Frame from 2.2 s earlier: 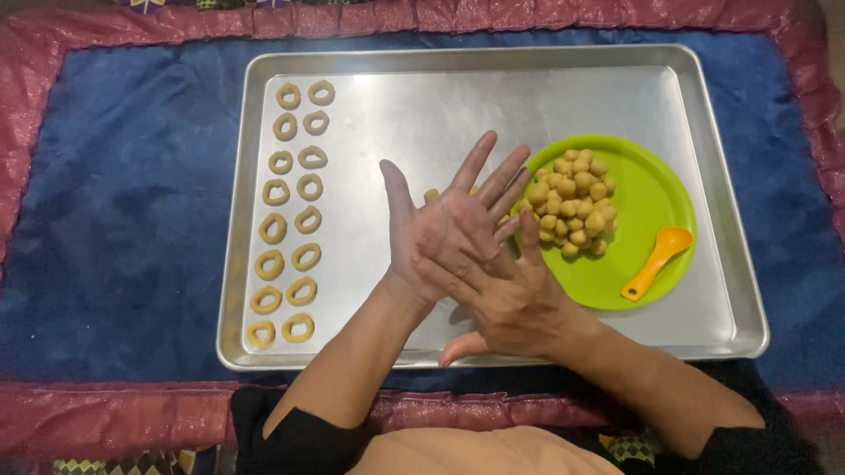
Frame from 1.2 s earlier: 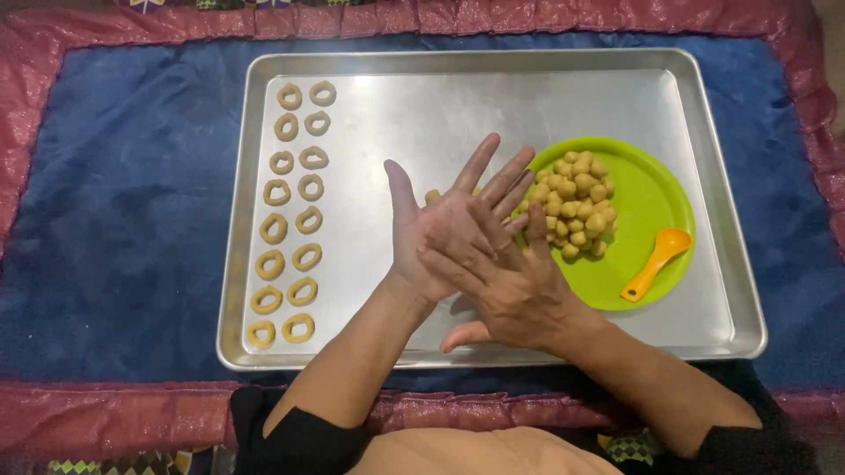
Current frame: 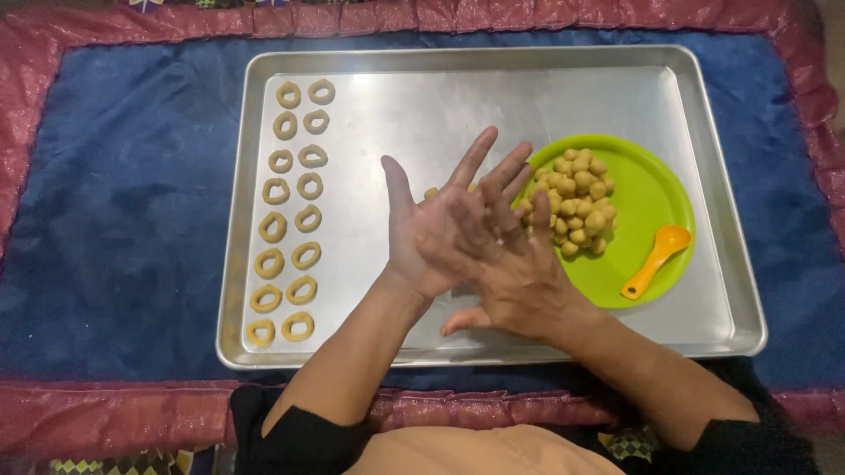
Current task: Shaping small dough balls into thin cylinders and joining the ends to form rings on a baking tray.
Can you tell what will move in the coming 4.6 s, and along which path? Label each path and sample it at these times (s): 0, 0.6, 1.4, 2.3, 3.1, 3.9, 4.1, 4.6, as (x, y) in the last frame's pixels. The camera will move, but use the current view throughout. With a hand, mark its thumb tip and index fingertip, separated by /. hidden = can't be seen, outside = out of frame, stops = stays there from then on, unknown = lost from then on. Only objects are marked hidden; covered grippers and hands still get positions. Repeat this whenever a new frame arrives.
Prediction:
small yellow dough piece: hidden hidden hidden (487, 190) (498, 194) (371, 125) (355, 129) (350, 130)
left hand: (383, 156)/(489, 131) (384, 156)/(494, 132) (454, 170)/(530, 175) (469, 172)/(460, 157) (488, 198)/(488, 184) (353, 137)/(346, 124) (342, 140)/(327, 123) (321, 135)/(315, 115)
right hand: (436, 328)/(414, 238) (431, 315)/(421, 223) (483, 218)/(481, 215) (532, 199)/(522, 179) (501, 190)/(506, 175) (367, 125)/(367, 124) (356, 130)/(353, 132) (355, 130)/(355, 131)

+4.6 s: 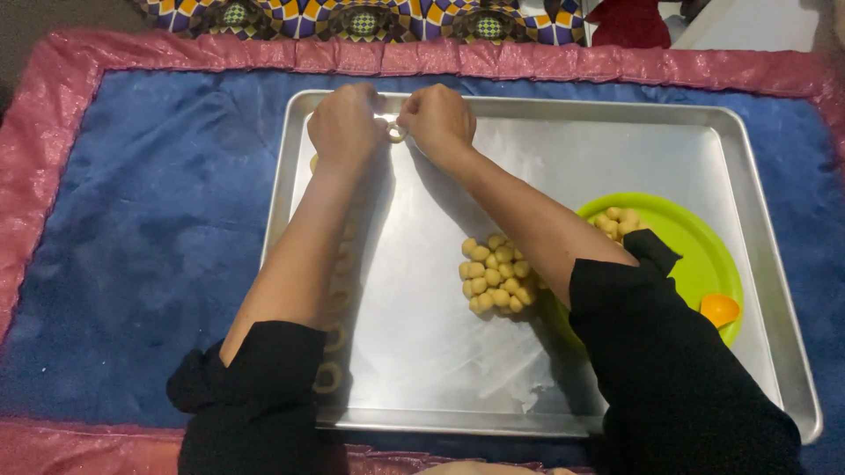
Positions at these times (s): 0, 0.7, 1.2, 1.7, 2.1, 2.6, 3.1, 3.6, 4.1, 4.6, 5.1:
small yellow dough piece: (395, 132) (408, 98) stops
small yellow dough piece: hidden hidden hidden hidden hidden (536, 201) (523, 203) (511, 206) (506, 214) (502, 222) (512, 227)
left hand: (376, 124)/(372, 106) (361, 109)/(371, 94) (530, 143)/(520, 117) (436, 152)/(528, 111) (439, 152)/(537, 119) (453, 150)/(550, 132) (435, 151)/(532, 119) (443, 148)/(539, 125) (441, 142)/(544, 122) (443, 146)/(544, 131) (451, 147)/(555, 133)
right hand: (407, 123)/(407, 124) (457, 192)/(449, 191) (502, 218)/(511, 199) (501, 318)/(499, 214) (495, 304)/(501, 201) (519, 269)/(554, 158) (489, 303)/(501, 203) (494, 296)/(511, 189) (487, 296)/(496, 199) (486, 293)/(499, 197) (496, 328)/(482, 227)

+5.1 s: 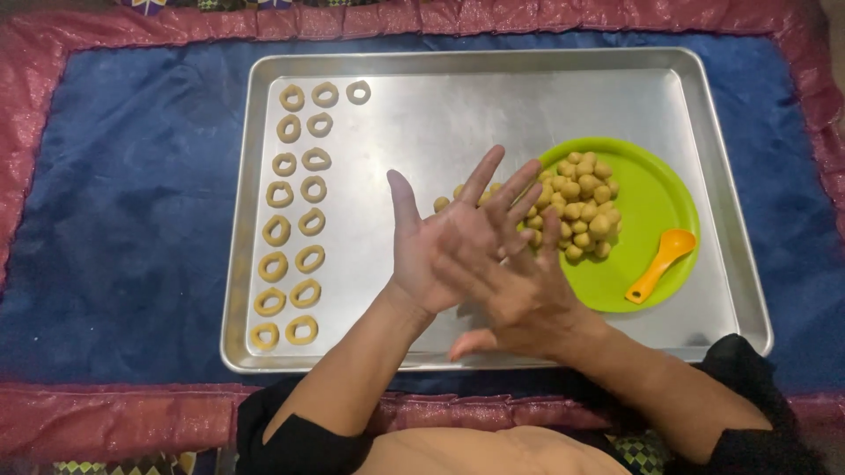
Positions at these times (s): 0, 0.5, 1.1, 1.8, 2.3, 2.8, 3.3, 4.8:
small yellow dough piece: (459, 251) (468, 255) (468, 245) (470, 252) (457, 248) (445, 244) hidden (495, 262)
left hand: (391, 171)/(501, 147) (390, 168)/(512, 150) (386, 169)/(517, 159) (387, 170)/(524, 166) (392, 170)/(510, 157) (388, 171)/(502, 155) (398, 168)/(508, 154) (484, 198)/(534, 199)
right hand: (445, 355)/(428, 254) (453, 305)/(475, 188) (448, 305)/(463, 195) (462, 295)/(482, 180) (436, 341)/(426, 241) (437, 318)/(439, 217) (438, 359)/(423, 256) (506, 239)/(506, 228)

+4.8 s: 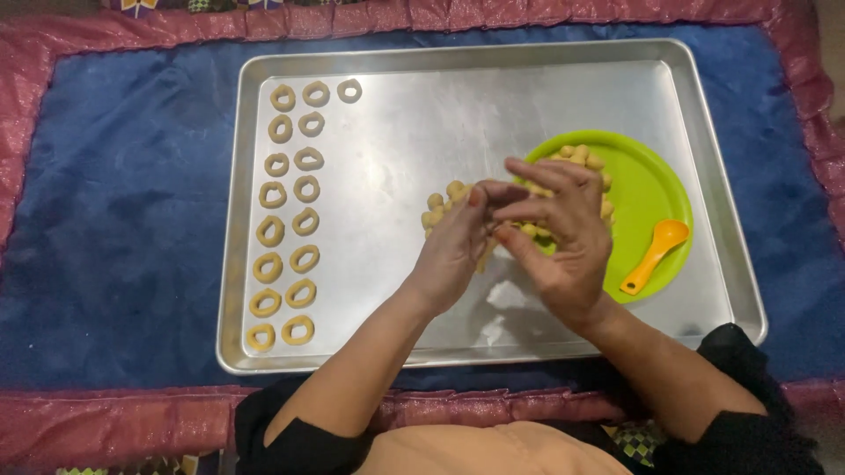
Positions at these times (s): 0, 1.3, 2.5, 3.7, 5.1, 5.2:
small yellow dough piece: (485, 255) (498, 217) (347, 171) (350, 129) stops
small yellow dough piece: hidden hidden hidden hidden (459, 227) (481, 229)
left hand: (473, 192)/(523, 192) (493, 210)/(487, 192) (325, 183)/(322, 161) (408, 185)/(411, 161) (385, 176)/(492, 141) (385, 175)/(499, 142)
right hand: (496, 232)/(496, 221) (518, 196)/(522, 183) (351, 163)/(352, 165) (460, 243)/(456, 233) (436, 305)/(455, 201) (460, 297)/(494, 182)

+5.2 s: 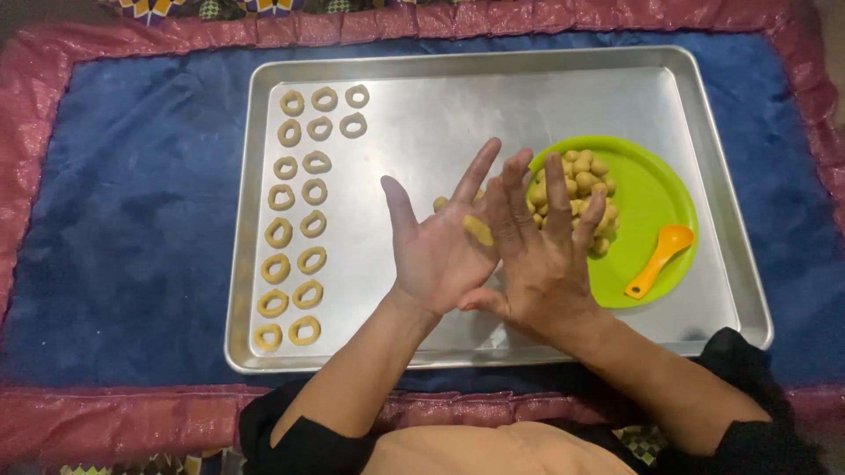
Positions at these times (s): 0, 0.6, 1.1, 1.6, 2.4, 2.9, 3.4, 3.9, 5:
small yellow dough piece: (478, 230) hidden hidden (463, 247) (466, 257) (468, 263) (438, 250) stops
left hand: (381, 174)/(497, 142) (374, 181)/(482, 144) (377, 181)/(490, 149) (385, 184)/(504, 159) (379, 176)/(494, 153) (394, 177)/(519, 164) (389, 174)/(504, 155) stops
right hand: (457, 298)/(492, 182) (440, 329)/(446, 219) (431, 357)/(423, 257) (443, 316)/(454, 215) (424, 376)/(407, 288) (450, 319)/(463, 202) (437, 338)/(432, 231) (434, 336)/(434, 232) (443, 337)/(434, 236)

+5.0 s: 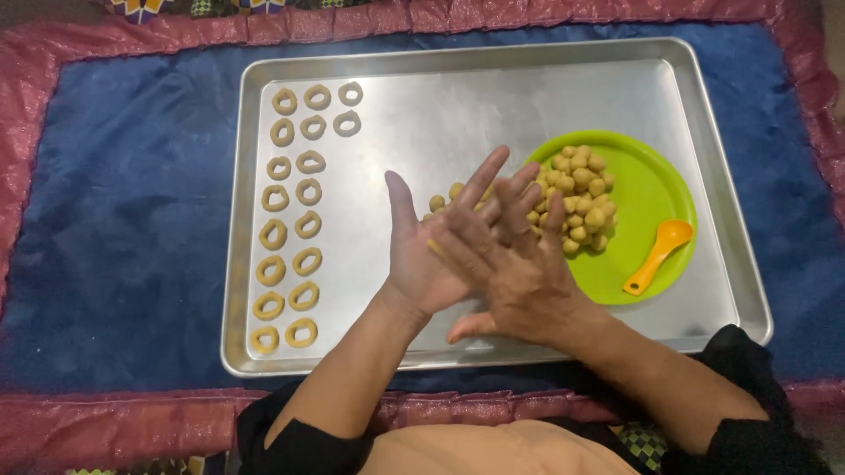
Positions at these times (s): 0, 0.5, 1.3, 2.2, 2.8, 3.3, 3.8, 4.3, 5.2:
small yellow dough piece: (436, 247) (461, 249) (502, 206) (499, 212) (498, 215) (390, 176) (350, 192) (350, 172) (350, 172)
left hand: (385, 172)/(503, 152) (383, 169)/(501, 148) (505, 204)/(510, 196) (496, 201)/(485, 188) (494, 210)/(494, 197) (376, 182)/(373, 154) (330, 195)/(328, 177) (313, 178)/(318, 160) (381, 161)/(427, 115)
right hand: (441, 333)/(432, 231) (453, 307)/(445, 205) (515, 213)/(504, 166) (516, 197)/(517, 174) (494, 205)/(500, 192) (394, 166)/(395, 158) (349, 180)/(357, 175) (369, 173)/(367, 171) (437, 262)/(430, 215)

